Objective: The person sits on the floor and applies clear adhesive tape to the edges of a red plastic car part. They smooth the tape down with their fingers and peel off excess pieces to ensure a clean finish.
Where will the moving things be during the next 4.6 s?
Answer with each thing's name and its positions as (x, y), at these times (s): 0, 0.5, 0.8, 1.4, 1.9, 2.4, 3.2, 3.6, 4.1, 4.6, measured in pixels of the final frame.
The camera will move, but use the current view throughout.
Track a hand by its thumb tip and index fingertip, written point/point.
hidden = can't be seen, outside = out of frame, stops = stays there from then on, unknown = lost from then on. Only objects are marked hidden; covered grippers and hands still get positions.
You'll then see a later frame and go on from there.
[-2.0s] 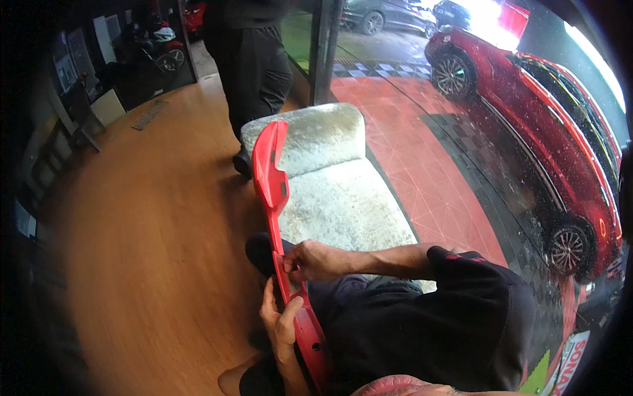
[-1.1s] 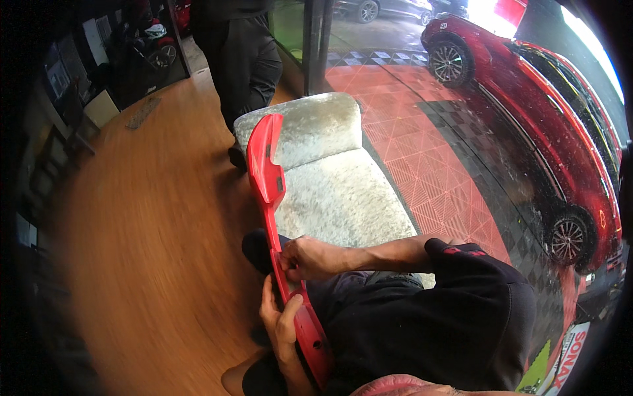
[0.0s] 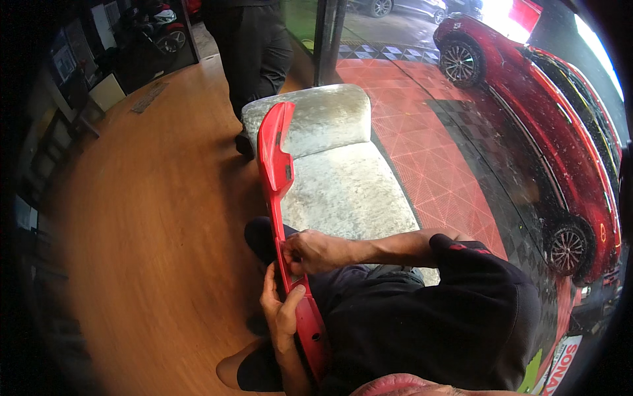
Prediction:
right hand: (296, 269)/(291, 264) (299, 269)/(293, 262) (299, 268)/(294, 263) (305, 267)/(301, 259) (304, 250)/(302, 243) (305, 250)/(292, 242) (310, 252)/(299, 253) (308, 258)/(301, 256) (303, 255)/(301, 250) (305, 256)/(299, 247)

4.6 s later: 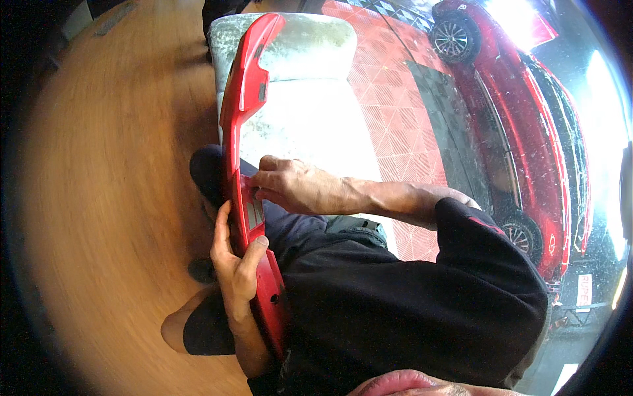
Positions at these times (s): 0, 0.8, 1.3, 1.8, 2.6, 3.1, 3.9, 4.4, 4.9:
right hand: (260, 200)/(255, 188) (260, 200)/(257, 192) (258, 202)/(257, 191) (263, 201)/(260, 191) (264, 208)/(250, 187) (262, 205)/(257, 190) (264, 209)/(263, 195) (265, 207)/(265, 197) (262, 213)/(258, 195)

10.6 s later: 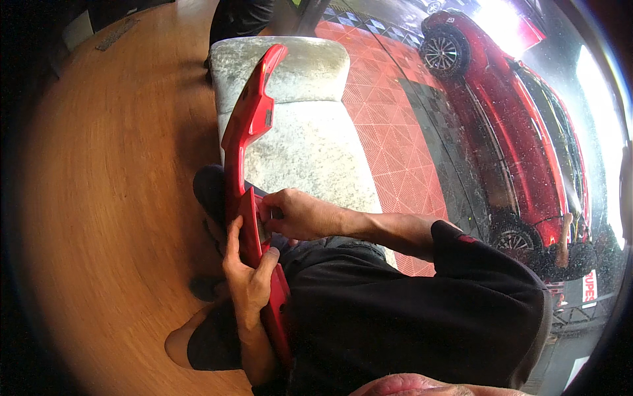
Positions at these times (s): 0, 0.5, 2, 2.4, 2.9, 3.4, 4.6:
long red plastic car trim: (240, 195) (240, 195) (239, 193) (236, 192) (237, 198) (234, 201) (221, 205)
left hand: (267, 250)/(242, 216) (268, 250)/(243, 216) (267, 250)/(243, 216) (264, 248)/(238, 215) (267, 247)/(242, 215) (266, 252)/(241, 216) (228, 258)/(205, 227)
right hand: (273, 227)/(268, 226) (271, 227)/(266, 219) (270, 228)/(264, 222) (268, 227)/(266, 218) (270, 224)/(268, 223) (270, 229)/(265, 219) (154, 195)/(185, 188)

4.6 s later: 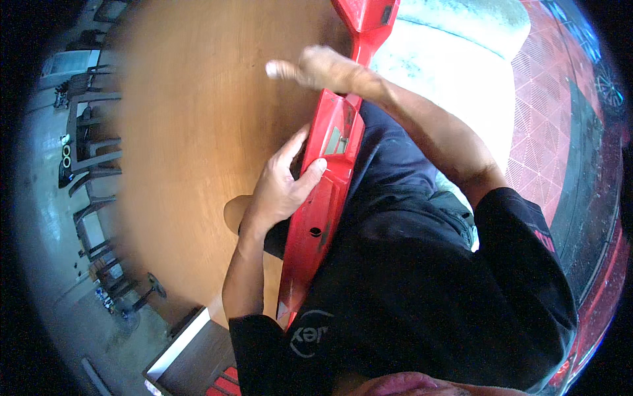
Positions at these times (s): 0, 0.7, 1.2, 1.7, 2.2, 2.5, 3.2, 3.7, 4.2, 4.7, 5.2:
long red plastic car trim: (338, 109) (333, 114) (361, 71) (362, 71) (353, 71) (362, 69) (354, 68) (356, 67) (348, 107) (346, 105) (342, 106)
left hand: (321, 164)/(312, 124) (324, 158)/(323, 138) (357, 141)/(342, 134) (366, 151)/(356, 138) (350, 138)/(337, 140) (365, 141)/(353, 138) (357, 150)/(342, 139) (361, 137)/(353, 137) (365, 154)/(352, 141) (356, 140)/(344, 140) (357, 156)/(341, 147)
right hand: (267, 78)/(308, 79) (266, 91)/(298, 88) (283, 77)/(314, 86) (287, 69)/(315, 82) (277, 69)/(307, 80) (286, 67)/(315, 79) (283, 66)/(309, 76) (288, 66)/(311, 74) (288, 61)/(313, 73) (285, 65)/(307, 74) (281, 64)/(308, 76)

